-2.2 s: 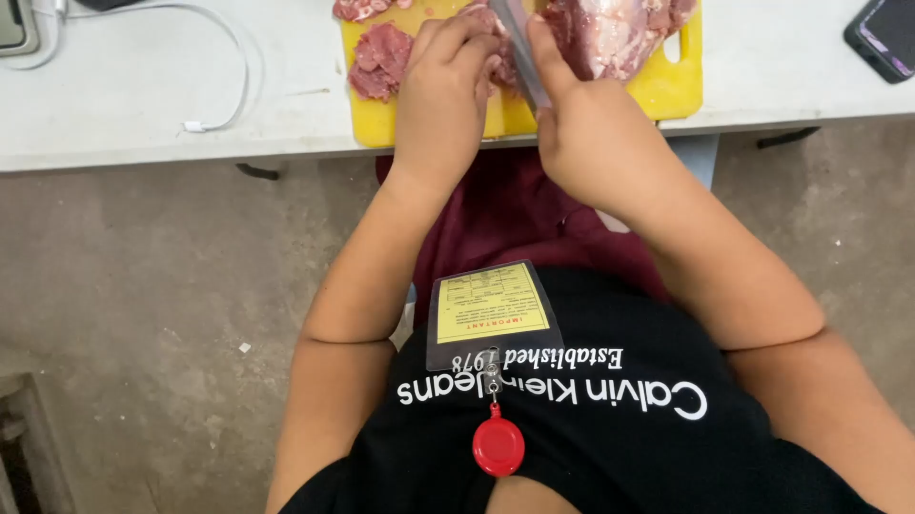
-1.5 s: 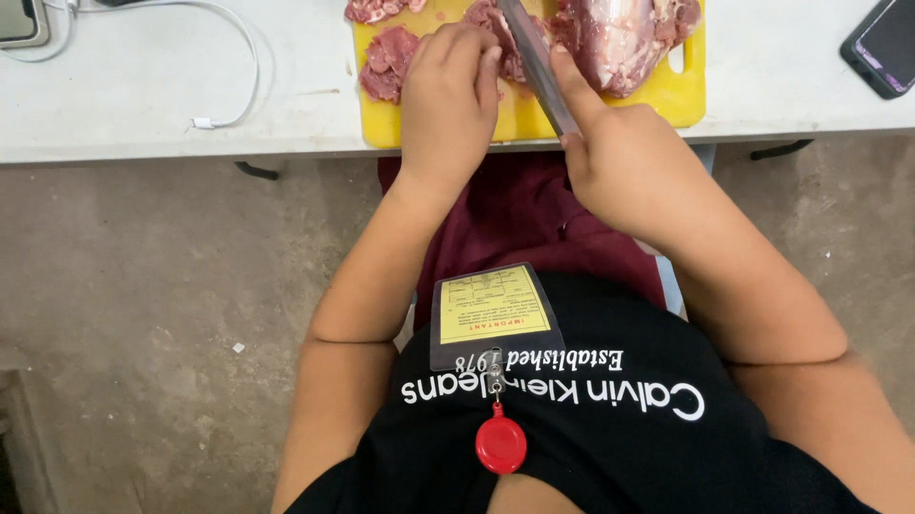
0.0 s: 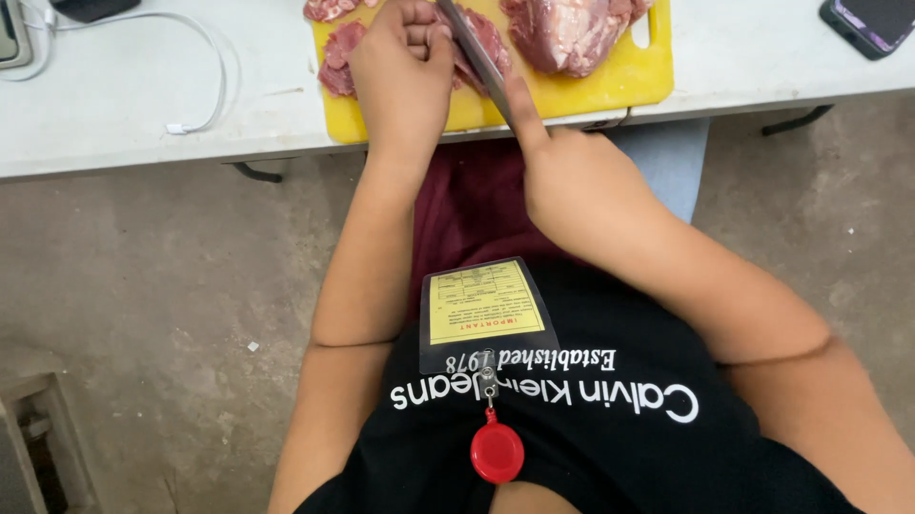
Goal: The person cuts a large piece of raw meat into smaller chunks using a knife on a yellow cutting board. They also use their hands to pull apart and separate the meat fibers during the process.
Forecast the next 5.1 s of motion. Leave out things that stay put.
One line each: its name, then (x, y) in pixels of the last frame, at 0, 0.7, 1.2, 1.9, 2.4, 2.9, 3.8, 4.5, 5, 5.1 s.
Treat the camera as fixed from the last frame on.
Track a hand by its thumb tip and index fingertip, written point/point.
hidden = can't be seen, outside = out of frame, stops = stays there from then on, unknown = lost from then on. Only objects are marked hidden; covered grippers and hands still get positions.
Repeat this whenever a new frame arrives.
pink kitchen knife: (483, 66) (495, 49) (476, 42) (478, 69) (521, 122) (453, 71) (612, 54) (595, 75) (522, 81) (519, 77)
small slice of raw meat: (475, 49) (465, 36) (453, 33) (472, 51) (478, 53) (476, 53) (499, 52) (464, 71) (478, 77) (477, 73)
left hand: (432, 30)/(440, 24) (438, 47)/(412, 25) (444, 48)/(425, 33) (429, 56)/(398, 31) (400, 42)/(365, 40) (423, 66)/(395, 38) (473, 46)/(507, 1) outside (463, 49)/(466, 49) (460, 58)/(467, 38)
right hand: (547, 173)/(514, 72) (547, 132)/(516, 30) (528, 114)/(493, 12) (534, 155)/(501, 67) (598, 219)/(553, 128) (514, 147)/(474, 63) (632, 123)/(632, 11) (623, 148)/(615, 40) (548, 147)/(535, 59) (551, 149)/(535, 60)

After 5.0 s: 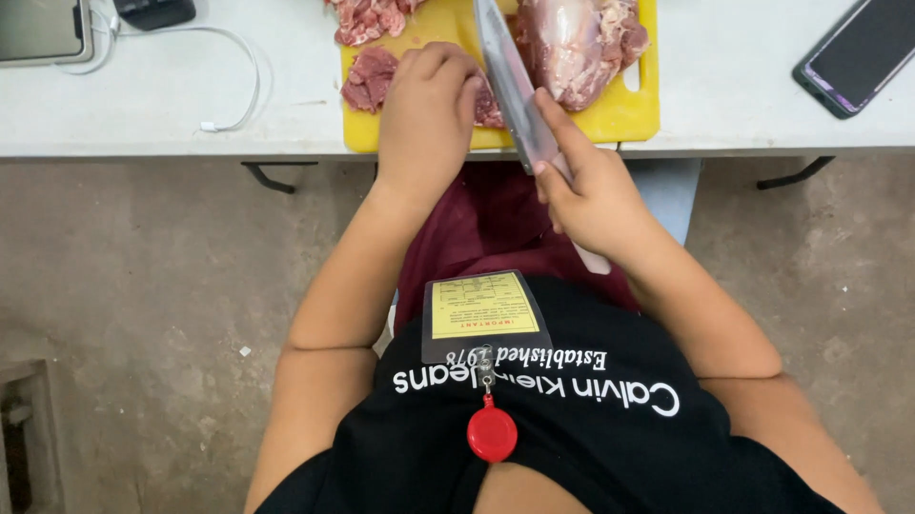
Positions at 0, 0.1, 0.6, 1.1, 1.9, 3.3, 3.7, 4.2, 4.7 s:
pink kitchen knife: (523, 109) (521, 105) (535, 111) (618, 100) (569, 104) (526, 79) (553, 79) (564, 87) (530, 81)
small slice of raw meat: (485, 103) (484, 100) (483, 98) (487, 103) (471, 88) (506, 96) stops
left hand: (473, 77)/(476, 78) (470, 86)/(477, 69) (457, 103)/(469, 80) (466, 81)/(471, 86) (447, 58)/(448, 80) (500, 83)/(500, 77) (480, 64)/(487, 70) (493, 61)/(496, 63) (489, 62)/(470, 68)
right hand: (543, 168)/(537, 91) (546, 171)/(536, 92) (553, 172)/(548, 91) (626, 168)/(644, 88) (582, 171)/(592, 90) (537, 140)/(543, 58) (561, 141)/(571, 63) (572, 145)/(581, 64) (544, 141)/(547, 61)

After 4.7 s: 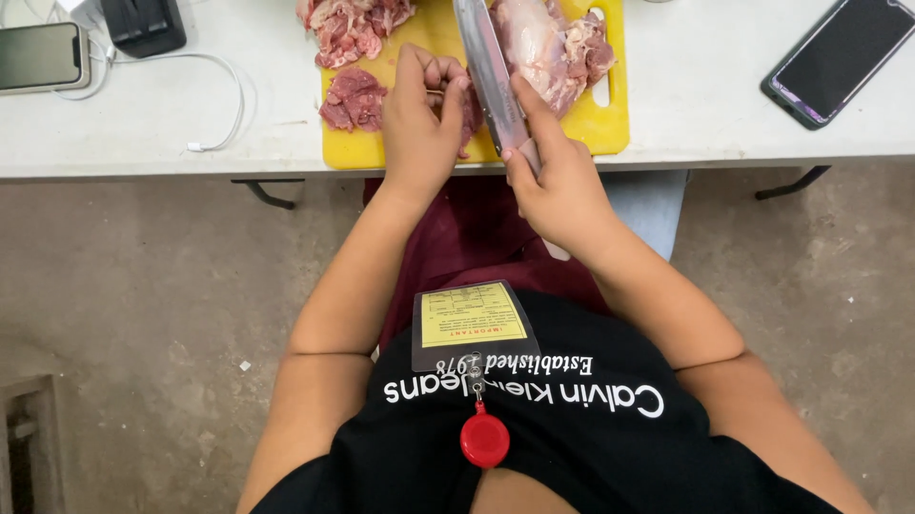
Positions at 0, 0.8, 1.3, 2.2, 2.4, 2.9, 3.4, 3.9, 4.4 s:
pink kitchen knife: (497, 97) (505, 113) (507, 119) (504, 108) (490, 98) (489, 117) (493, 115) (539, 136) (560, 132)
left hand: (457, 81)/(437, 86) (455, 91)/(430, 109) (452, 97)/(426, 114) (454, 89)/(428, 78) (450, 82)/(424, 98) (447, 89)/(430, 119) (452, 89)/(429, 118) (425, 76)/(409, 79) (445, 108)/(444, 111)
right hand: (514, 155)/(514, 79) (515, 168)/(520, 91) (522, 182)/(525, 108) (519, 166)/(520, 80) (506, 155)/(509, 71) (503, 178)/(510, 99) (503, 176)/(513, 101) (547, 207)/(567, 144) (558, 198)/(591, 137)

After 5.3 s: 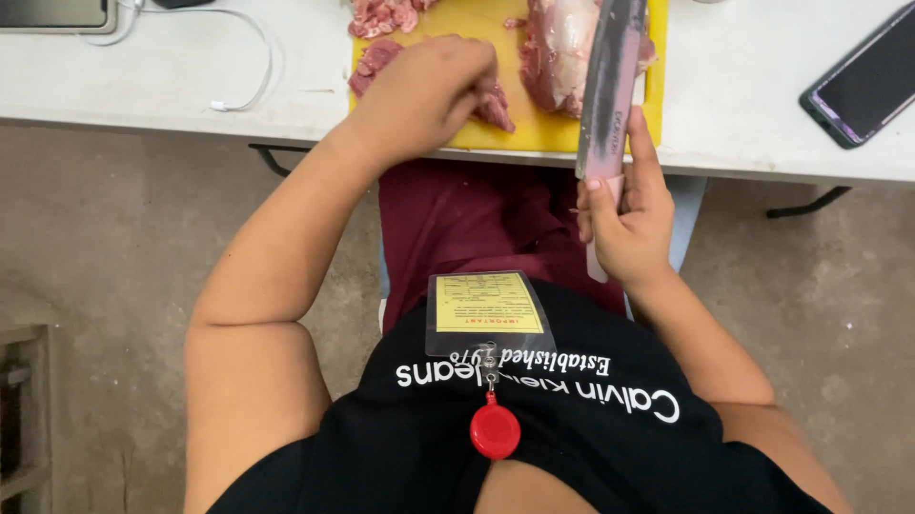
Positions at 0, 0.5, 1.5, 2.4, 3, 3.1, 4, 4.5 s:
pink kitchen knife: (608, 114) (593, 104) (539, 109) (544, 103) (537, 103) (538, 105) (495, 38) (480, 66)
small slice of raw meat: (492, 103) (467, 74) (502, 108) (493, 105) (483, 109) (477, 112) (482, 110) (457, 107)
left hand: (471, 95)/(474, 92) (481, 81)/(479, 52) (483, 113)/(478, 87) (498, 117)/(485, 117) (450, 120)/(424, 123) (434, 119)/(406, 123) (473, 137)/(455, 140) (453, 91)/(441, 119)
right hand: (594, 178)/(641, 114) (577, 168)/(623, 98) (533, 191)/(550, 119) (526, 187)/(546, 117) (527, 187)/(541, 111) (527, 187)/(541, 111) (524, 119)/(533, 103) (477, 100)/(468, 97)

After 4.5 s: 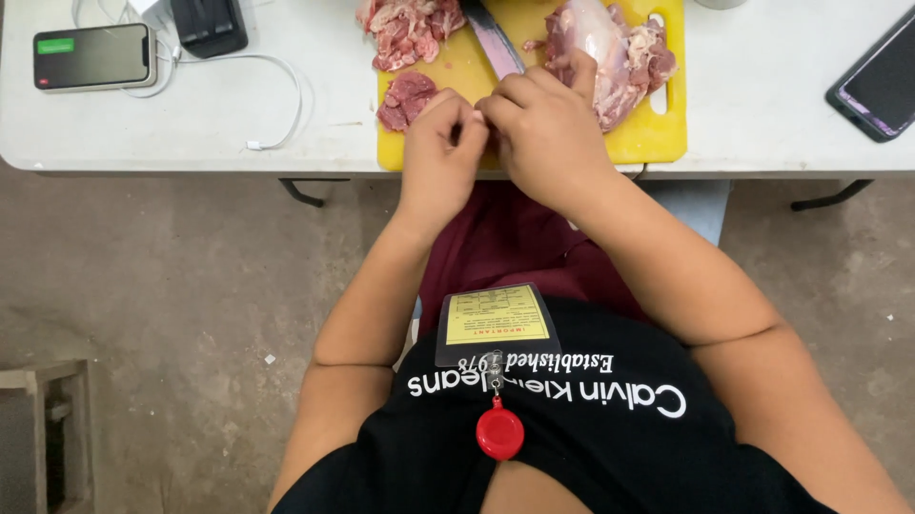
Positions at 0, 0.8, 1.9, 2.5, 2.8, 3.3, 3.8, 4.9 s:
small slice of raw meat: (483, 128) (496, 124) (565, 81) (518, 111) (519, 123) (513, 135) (480, 118) (467, 127)
thin white sinew strand: hidden (471, 113) hidden (444, 67) stops
left hand: (478, 113)/(468, 142) (443, 115)/(426, 143) (379, 20)/(394, 10) (504, 121)/(532, 83) (501, 123)/(530, 102) (518, 130)/(519, 128) (448, 113)/(453, 111) (436, 115)/(442, 112)
right hand: (501, 120)/(492, 118) (512, 101)/(505, 94) (587, 70)/(592, 52) (544, 107)/(548, 103) (545, 113)/(544, 105) (546, 128)/(554, 131) (611, 114)/(609, 123) (528, 134)/(537, 144)

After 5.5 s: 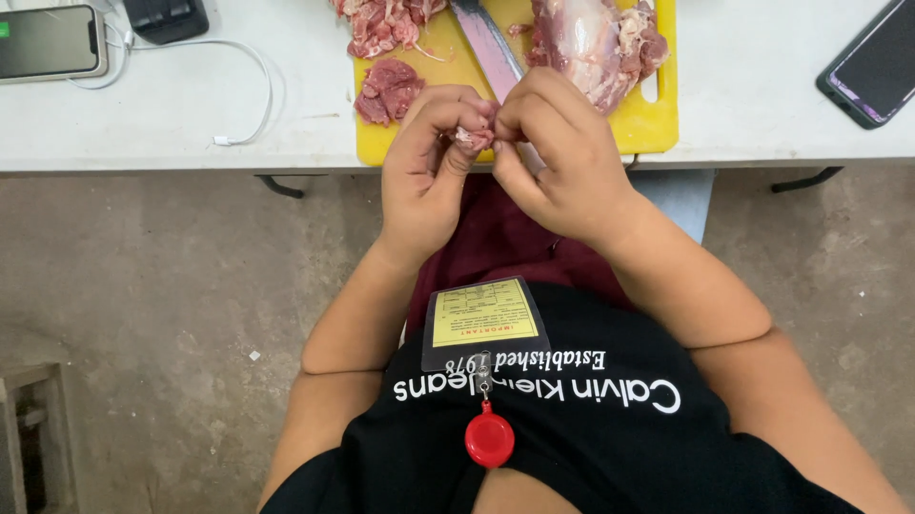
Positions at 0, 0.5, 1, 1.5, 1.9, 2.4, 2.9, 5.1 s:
small slice of raw meat: (476, 136) (477, 132) (476, 134) (478, 137) (469, 134) (479, 129) (475, 132) (392, 108)
left hand: (473, 130)/(482, 130) (464, 131)/(478, 125) (450, 127)/(457, 123) (470, 139)/(481, 137) (432, 130)/(437, 124) (458, 137)/(466, 137) (443, 131)/(443, 122) (346, 129)/(341, 98)
right hand: (505, 131)/(513, 140) (499, 137)/(515, 140) (525, 145)/(537, 155) (500, 139)/(512, 151) (522, 128)/(530, 142) (506, 140)/(514, 150) (514, 151)/(527, 163) unknown

